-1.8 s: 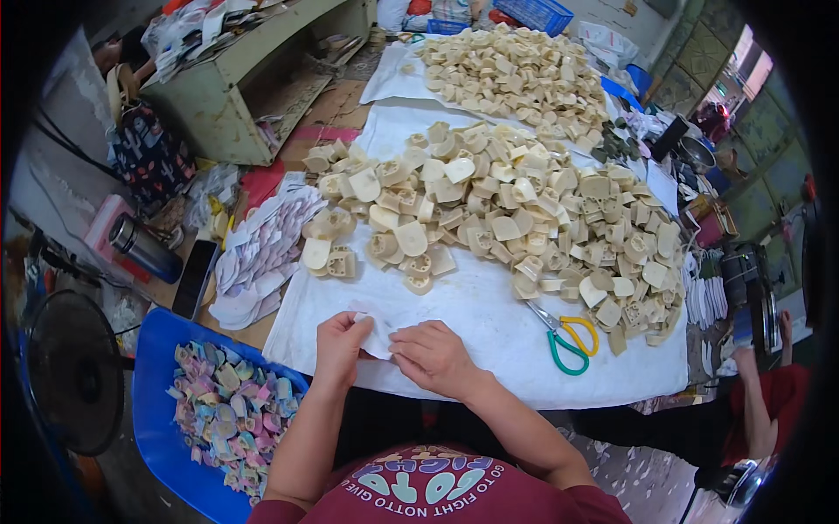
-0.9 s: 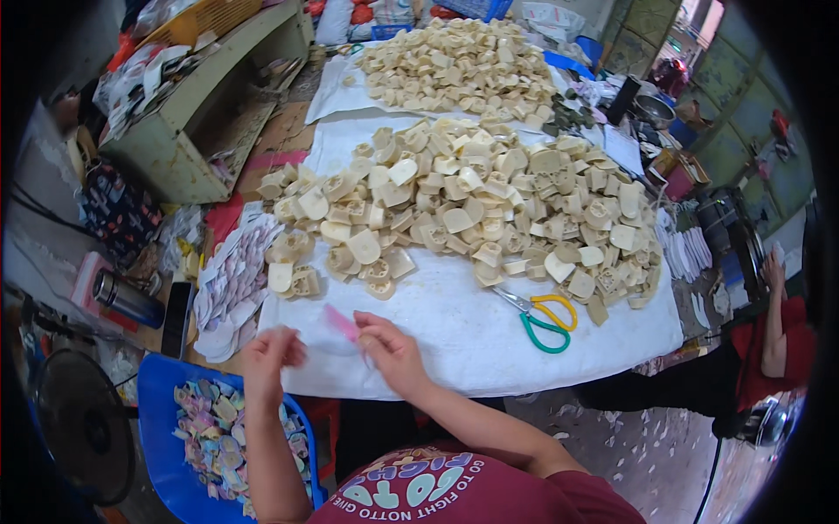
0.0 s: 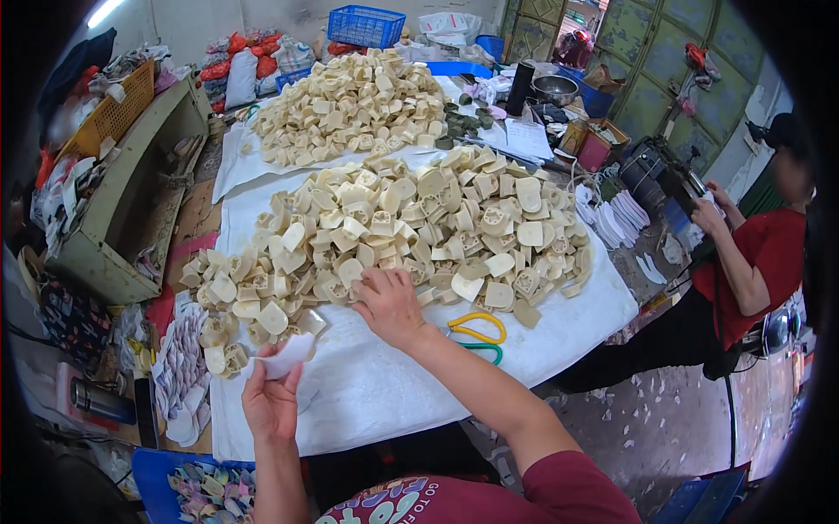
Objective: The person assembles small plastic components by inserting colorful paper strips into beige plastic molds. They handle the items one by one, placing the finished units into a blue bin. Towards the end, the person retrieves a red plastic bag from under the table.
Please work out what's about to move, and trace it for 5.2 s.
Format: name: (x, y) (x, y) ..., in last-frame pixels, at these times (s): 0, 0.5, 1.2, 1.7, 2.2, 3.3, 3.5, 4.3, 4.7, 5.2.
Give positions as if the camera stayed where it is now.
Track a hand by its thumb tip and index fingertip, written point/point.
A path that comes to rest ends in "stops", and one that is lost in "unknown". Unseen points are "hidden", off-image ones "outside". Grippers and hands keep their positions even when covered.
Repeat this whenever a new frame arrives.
pink strip with white backing: (283, 358) (292, 305) (273, 392) (272, 400) (272, 403) (310, 397) (304, 400) (306, 410) (317, 397) (306, 399)
beige plastic mold (first): hidden (343, 317) (306, 420) (304, 420) (303, 409) (320, 405) (320, 395) (317, 405) (314, 427) (301, 396)
left hand: (249, 361)/(267, 343) (279, 313)/(289, 294) (255, 391)/(267, 370) (258, 407)/(276, 377) (271, 402)/(287, 381) (311, 403)/(305, 361) (300, 382)/(303, 354) (311, 424)/(299, 410) (311, 440)/(299, 436) (305, 412)/(297, 406)
right hand: (358, 302)/(360, 292) (335, 321)/(335, 315) (323, 423)/(303, 402) (322, 417)/(303, 405) (323, 410)/(308, 398) (333, 405)/(322, 397) (324, 405)/(322, 385) (324, 422)/(316, 392) (337, 402)/(314, 386) (317, 411)/(305, 390)

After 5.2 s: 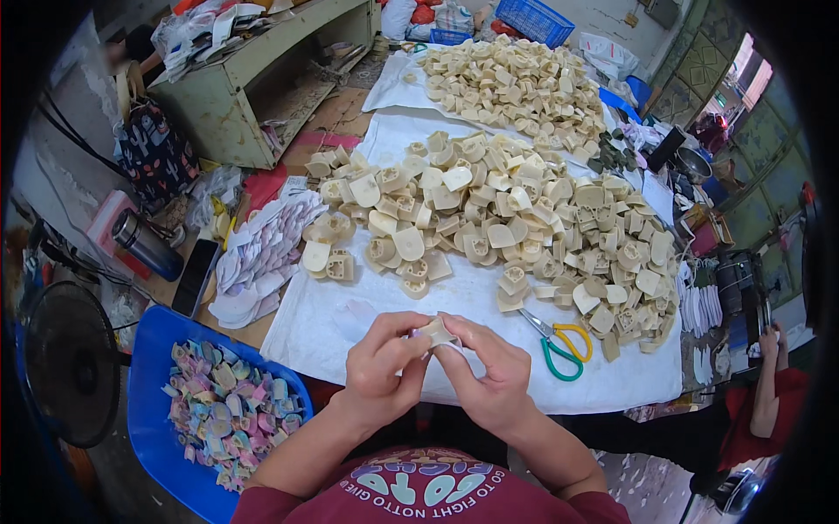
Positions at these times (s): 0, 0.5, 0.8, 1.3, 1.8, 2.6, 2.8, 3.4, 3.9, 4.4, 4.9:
pink strip with white backing: (439, 338) (424, 332) (422, 328) (423, 325) (425, 335) (440, 361) (434, 359) (438, 323) (405, 338) hidden hidden
beige plastic mold (first): (435, 333) (435, 349) (431, 334) (429, 343) (430, 343) (447, 357) (445, 353) (437, 332) (404, 347) hidden hidden
left hand: (423, 350)/(432, 341) (432, 339)/(430, 326) (431, 334)/(420, 297) (415, 316)/(417, 284) (422, 324)/(417, 277) (432, 362)/(460, 311) (426, 363)/(444, 318) (445, 342)/(426, 318) (404, 353)/(386, 334) (264, 371)/(238, 347) (350, 313)/(350, 291)
right hand: (443, 354)/(445, 328) (448, 344)/(452, 333) (450, 335)/(452, 327) (445, 337)/(429, 308) (425, 355)/(419, 315) (458, 333)/(441, 317) (459, 339)/(441, 327) (462, 313)/(441, 302) (402, 347)/(400, 319) (375, 340)/(378, 332) (381, 338)/(384, 334)

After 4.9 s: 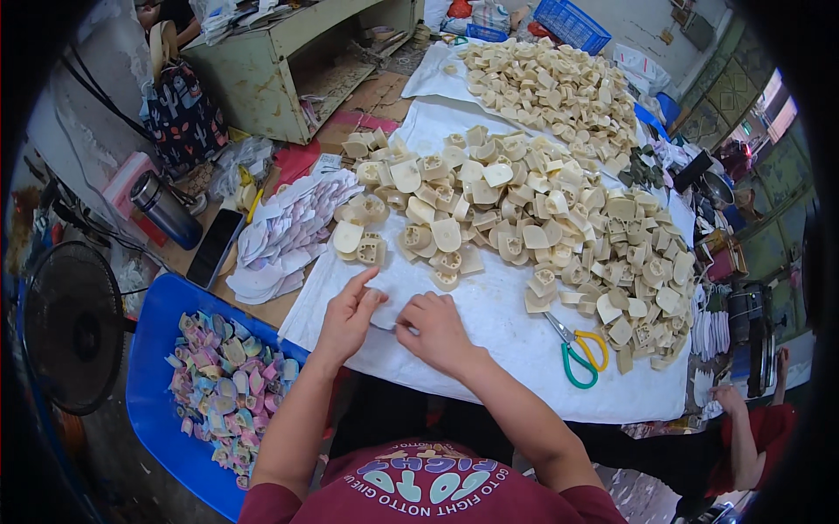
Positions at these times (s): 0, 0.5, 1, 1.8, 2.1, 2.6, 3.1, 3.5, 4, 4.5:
blue-purple strip with white backing: (384, 314) (417, 306) (487, 265) (482, 230) (470, 264) (462, 305) (463, 306) (465, 303) hidden hidden
beige plastic mold (second): hidden hidden (546, 286) (498, 289) (489, 295) (485, 342) (489, 338) (492, 323) (482, 324) (480, 342)
left hand: (377, 298)/(379, 276) (421, 307)/(429, 308) (481, 267)/(501, 269) (477, 234)/(483, 221) (465, 264)/(477, 249) (456, 306)/(476, 282) (445, 304)/(487, 285) (463, 309)/(476, 293) (474, 330)/(473, 306) (464, 334)/(491, 283)
right hand: (405, 327)/(408, 323) (447, 326)/(450, 317) (540, 296)/(554, 276) (510, 289)/(510, 259) (498, 301)/(492, 275) (490, 353)/(507, 330) (496, 351)/(512, 327) (504, 342)/(514, 320) (493, 339)/(497, 320) (485, 345)/(486, 331)

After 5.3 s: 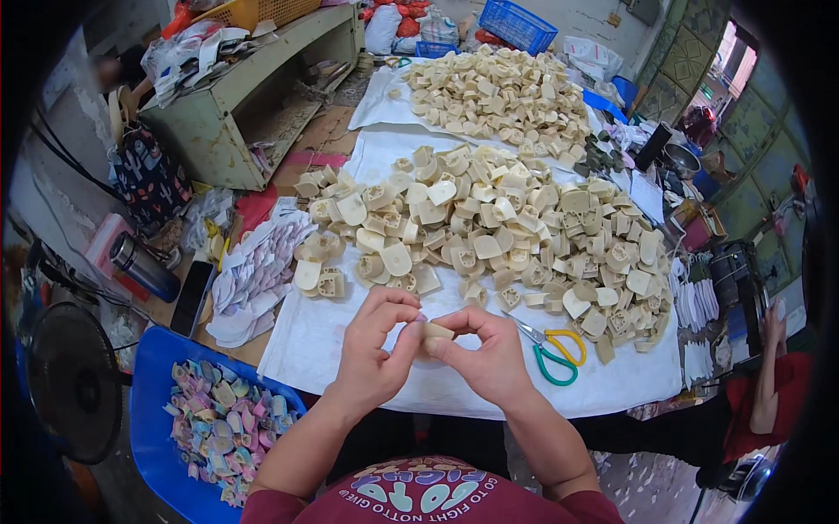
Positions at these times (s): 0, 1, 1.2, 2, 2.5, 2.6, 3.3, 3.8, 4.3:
blue-purple strip with white backing: (421, 321) (423, 352) (422, 346) (422, 341) (421, 349) (424, 327) (428, 336) (439, 361) (435, 341)
beige plastic mold (second): (437, 337) (437, 353) (430, 342) (431, 342) (424, 347) (426, 345) (446, 344) (451, 358) (434, 350)
left hand: (421, 330)/(423, 326) (422, 369)/(432, 362) (419, 357)/(424, 347) (432, 346)/(424, 326) (397, 316)/(425, 294) (405, 317)/(419, 289) (433, 349)/(421, 284) (429, 366)/(457, 320) (438, 358)/(427, 325)
right hand: (432, 349)/(433, 333) (462, 350)/(446, 334) (435, 359)/(435, 331) (443, 333)/(446, 326) (445, 349)/(442, 318) (435, 349)/(423, 321) (438, 361)/(434, 316) (460, 340)/(445, 329) (457, 330)/(437, 325)

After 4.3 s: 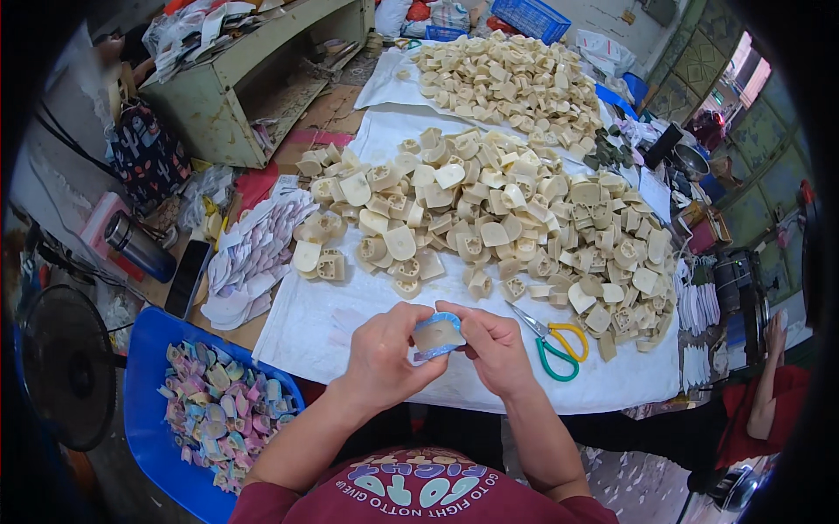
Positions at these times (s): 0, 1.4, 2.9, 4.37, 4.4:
pastel pink-blue strip with white backing: hidden (354, 323) (458, 261) (414, 319) (415, 318)
beige plastic mold (third): hidden hidden (477, 290) (439, 351) (437, 351)
left hand: (440, 346)/(431, 310) (204, 389)/(181, 368) (442, 249)/(461, 245) (399, 309)/(424, 302) (397, 309)/(423, 302)
right hand: (462, 318)/(441, 311) (372, 327)/(375, 326) (479, 298)/(484, 276) (455, 358)/(458, 335) (454, 358)/(456, 335)

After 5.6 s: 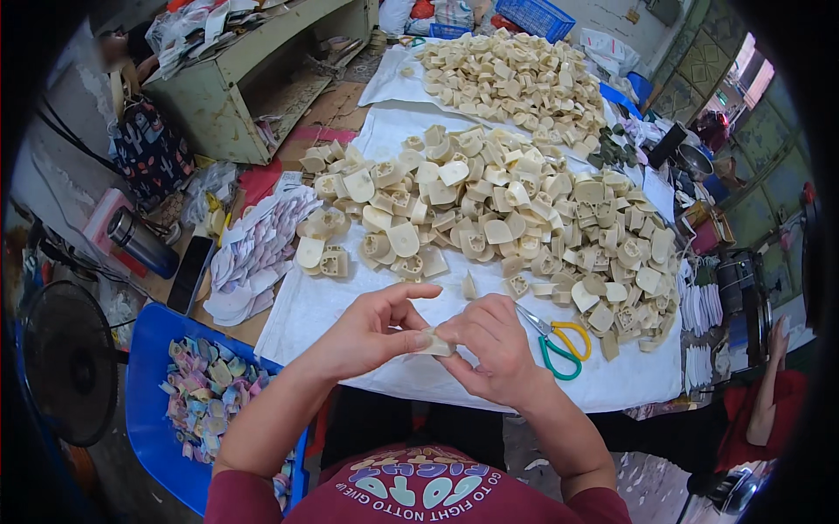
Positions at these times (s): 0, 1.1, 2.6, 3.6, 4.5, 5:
pastel pink-blue strip with white backing: (430, 333) (405, 337) (423, 325) (418, 315) (434, 331) (436, 348)
beige plastic mold (third): (437, 345) (421, 345) (434, 338) (426, 332) (452, 337) (446, 354)
left hand: (428, 336)/(438, 299) (413, 359)/(410, 343) (434, 333)/(429, 318) (404, 307)/(419, 283) (432, 343)/(416, 275) (428, 365)/(454, 310)
right hand: (446, 351)/(448, 337) (440, 348)/(451, 301) (446, 326)/(447, 317) (435, 333)/(428, 297) (442, 352)/(428, 308) (458, 336)/(443, 323)

